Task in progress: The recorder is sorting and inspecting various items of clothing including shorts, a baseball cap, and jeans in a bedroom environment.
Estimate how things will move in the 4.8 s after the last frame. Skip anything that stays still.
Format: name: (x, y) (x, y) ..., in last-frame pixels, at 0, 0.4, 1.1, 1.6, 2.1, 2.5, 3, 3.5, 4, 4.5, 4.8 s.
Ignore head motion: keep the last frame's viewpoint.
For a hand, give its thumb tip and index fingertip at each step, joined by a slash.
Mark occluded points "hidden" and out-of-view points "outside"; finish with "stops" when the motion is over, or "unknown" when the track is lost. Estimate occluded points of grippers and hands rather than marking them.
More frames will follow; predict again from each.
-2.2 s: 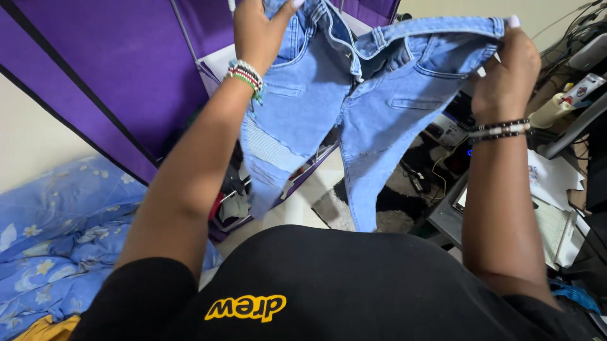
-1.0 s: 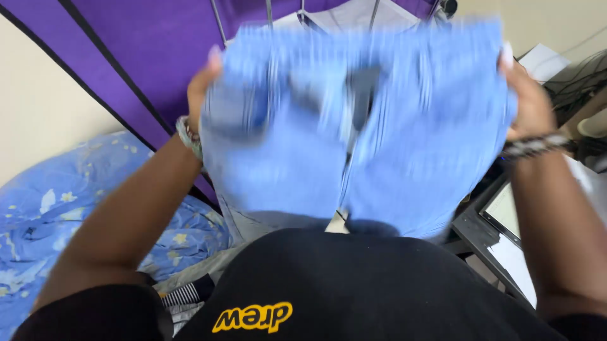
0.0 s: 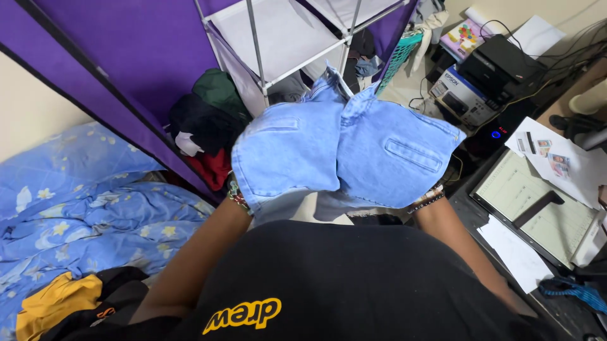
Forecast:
light blue denim jeans: (341, 152) (334, 157) (336, 160) (354, 162) (384, 164) (371, 177) (369, 183) (354, 186) (359, 191) (361, 182) (369, 173)
left hand: (253, 160)/(274, 162) (257, 184)/(275, 186) (275, 149)/(288, 155) (268, 150)/(279, 155) (361, 163)/(371, 142) (365, 183)/(379, 157) (356, 181)/(372, 164) (353, 167)/(353, 166) (344, 194)/(350, 184) (341, 204)/(351, 199) (280, 160)/(282, 160)
right hand: (418, 130)/(398, 122) (461, 123)/(428, 113) (449, 121)/(415, 119) (443, 125)/(416, 120) (409, 132)/(386, 128) (389, 140)/(367, 141) (379, 147)/(360, 149) (378, 151)/(348, 153) (372, 161)/(347, 164) (383, 154)/(353, 155) (408, 137)/(367, 135)

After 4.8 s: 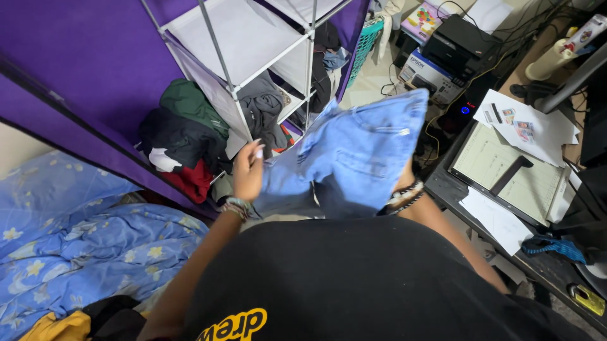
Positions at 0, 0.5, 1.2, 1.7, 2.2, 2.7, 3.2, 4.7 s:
light blue denim jeans: (351, 161) (360, 148) (333, 93) (337, 127) (324, 143) (304, 138) (340, 129) (288, 132)
left hand: (263, 158)/(266, 159) (248, 138)/(267, 132) (248, 95)/(270, 98) (236, 104)/(272, 93) (277, 122)/(311, 109) (213, 110)/(270, 102) (196, 144)/(247, 141) (285, 151)/(300, 124)
right hand: (385, 121)/(344, 123) (485, 87)/(420, 83) (524, 18)/(468, 7) (498, 23)/(431, 18) (395, 105)/(370, 108) (342, 133)/(342, 114) (440, 110)/(415, 76) (309, 144)/(314, 134)

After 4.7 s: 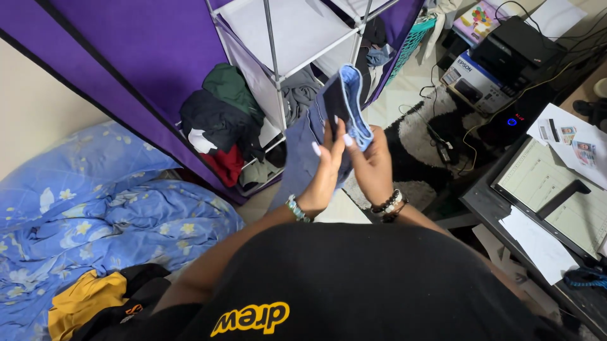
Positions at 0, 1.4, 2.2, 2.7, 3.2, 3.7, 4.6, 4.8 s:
light blue denim jeans: (327, 128) (344, 162) (352, 192) (309, 263) outside outside hidden hidden
left hand: (325, 147)/(340, 121) (322, 161)/(326, 162) (305, 202)/(310, 186) (317, 315)/(314, 301) outside outside (365, 166)/(359, 153) (401, 138)/(403, 123)
right hand: (348, 142)/(353, 132) (366, 140)/(379, 107) (384, 170)/(374, 163) (289, 211)/(285, 225) (71, 335)/(50, 338) (216, 336)/outside (375, 169)/(362, 149) (404, 128)/(393, 113)

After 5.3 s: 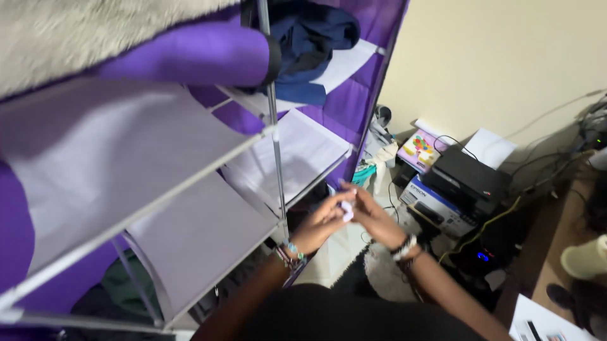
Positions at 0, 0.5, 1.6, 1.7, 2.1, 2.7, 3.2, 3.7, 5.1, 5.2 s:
navy blue trousers: (311, 49) (303, 63) (339, 81) (344, 86) (357, 106) (366, 98) (397, 114) (464, 156) (337, 273) (336, 306)
black garment: hidden hidden hidden hidden (323, 102) (313, 59) (330, 66) (302, 28) (353, 111) (353, 111)
left hand: (346, 222)/(353, 196) (320, 104)/(286, 77) (334, 96)/(322, 86) (333, 86)/(315, 80) (310, 68)/(291, 63) (337, 106)/(344, 82) (317, 81)/(309, 69) (265, 34)/(267, 36) (365, 303)/(362, 261) (356, 335)/(346, 275)
right hand: (348, 211)/(342, 186) (312, 72)/(320, 35) (390, 166)/(386, 172) (390, 171)/(387, 176) (378, 134)/(369, 121) (360, 92)/(358, 80) (400, 116)/(388, 108) (441, 144)/(432, 130) (353, 276)/(358, 264) (353, 301)/(354, 290)

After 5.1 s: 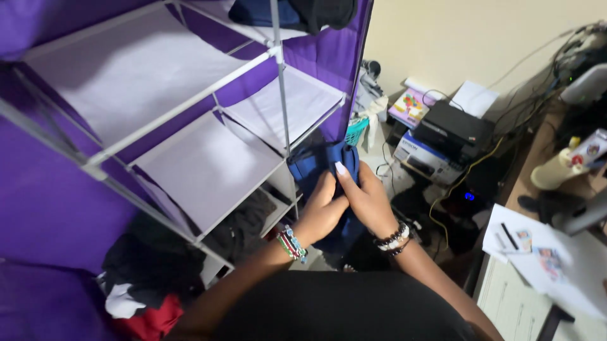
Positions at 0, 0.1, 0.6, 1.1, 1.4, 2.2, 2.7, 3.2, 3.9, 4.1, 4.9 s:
navy blue trousers: (324, 175) (325, 199) (352, 299) outside outside outside outside outside outside outside outside
left hand: (349, 195)/(344, 164) (343, 219)/(332, 176) (303, 279)/(305, 265) outside outside outside outside outside outside outside outside
right hand: (338, 174)/(342, 169) (338, 190)/(340, 189) (421, 276)/(418, 270) outside outside outside outside outside outside outside outside

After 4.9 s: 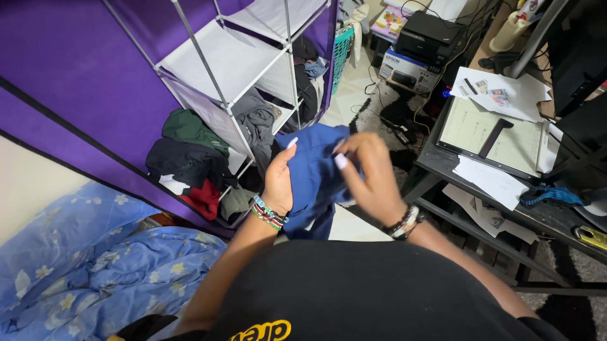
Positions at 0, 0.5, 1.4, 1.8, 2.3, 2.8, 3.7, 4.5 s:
navy blue trousers: (313, 175) (327, 195) (340, 194) (318, 182) (321, 177) (336, 196) (316, 188) (343, 195)
left hand: (293, 147)/(319, 142) (357, 195)/(369, 194) (321, 168)/(332, 177) (288, 148)/(307, 143) (271, 145)/(289, 133) (335, 180)/(351, 170) (310, 145)/(325, 147) (378, 225)/(374, 230)
right hand: (335, 168)/(336, 165) (336, 189)/(330, 184) (332, 195)/(327, 183) (347, 188)/(340, 179) (385, 145)/(381, 146) (351, 206)/(348, 200) (348, 180)/(340, 179) (336, 208)/(331, 203)

